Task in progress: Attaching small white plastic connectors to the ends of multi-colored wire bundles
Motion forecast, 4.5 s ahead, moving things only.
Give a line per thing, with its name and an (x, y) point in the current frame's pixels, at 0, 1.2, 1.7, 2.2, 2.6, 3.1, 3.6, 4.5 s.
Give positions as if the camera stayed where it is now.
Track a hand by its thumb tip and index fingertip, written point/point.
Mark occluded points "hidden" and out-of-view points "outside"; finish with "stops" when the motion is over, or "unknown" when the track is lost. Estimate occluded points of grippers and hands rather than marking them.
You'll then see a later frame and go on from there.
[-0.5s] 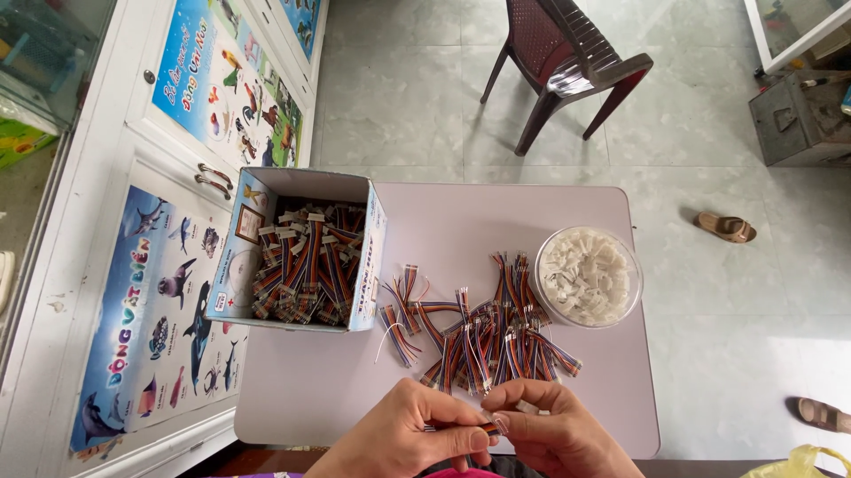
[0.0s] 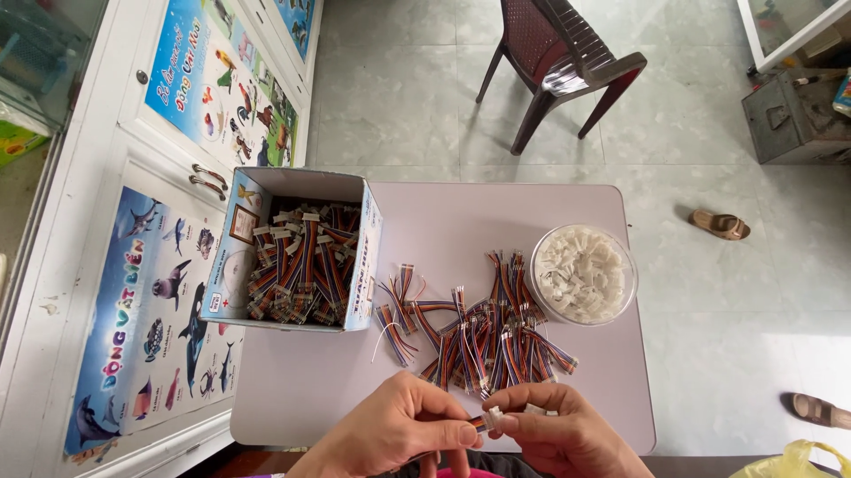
multi-colored wire bundle: (465, 424) (472, 421) (466, 418) (464, 408) (460, 398) (447, 394) hidden hidden
small white plastic connector: (493, 418) (488, 419) (481, 416) (476, 407) (476, 396) (469, 392) hidden hidden
multi-colored wire bundle: hidden hidden hidden hidden hidden hidden (499, 401) (464, 398)
handful of white connectors: (539, 410) (534, 412) (526, 413) (521, 411) (520, 405) (510, 400) hidden hidden
left hand: (482, 436)/(476, 453) (481, 430)/(480, 441) (477, 433)/(473, 448) (468, 417)/(463, 444) (461, 403)/(451, 426) (457, 399)/(448, 426) (337, 279)/(330, 254) (442, 354)/(461, 377)
right hand: (498, 421)/(487, 410) (490, 422)/(482, 414) (480, 416)/(481, 417) (475, 413)/(474, 409) (475, 402)/(471, 397) (470, 396)/(463, 398) (497, 382)/(499, 383) (464, 405)/(469, 428)

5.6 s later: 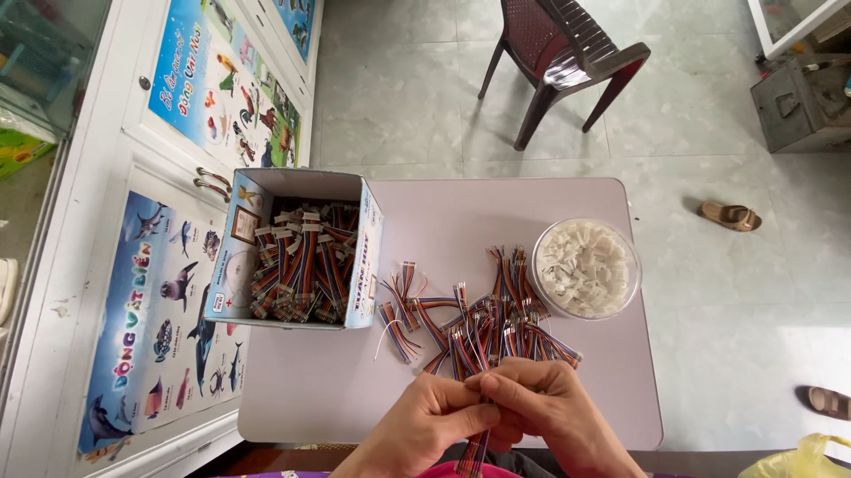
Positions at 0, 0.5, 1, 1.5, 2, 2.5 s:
multi-colored wire bundle: (479, 432) (458, 393) (459, 417) (456, 420) (473, 413) (475, 414)
small white plastic connector: hidden (500, 381) (478, 398) (491, 407) stops
handful of white connectors: hidden (528, 413) (517, 393) hidden hidden hidden
left hand: (500, 412)/(517, 424) (478, 393)/(489, 400) (483, 422)/(491, 435) (488, 435)/(491, 439) (479, 422)/(476, 438) (482, 423)/(477, 440)
right hand: (483, 378)/(481, 407) (506, 388)/(485, 369) (487, 396)/(473, 379) (490, 412)/(477, 412) (500, 410)/(485, 396) (502, 414)/(487, 400)

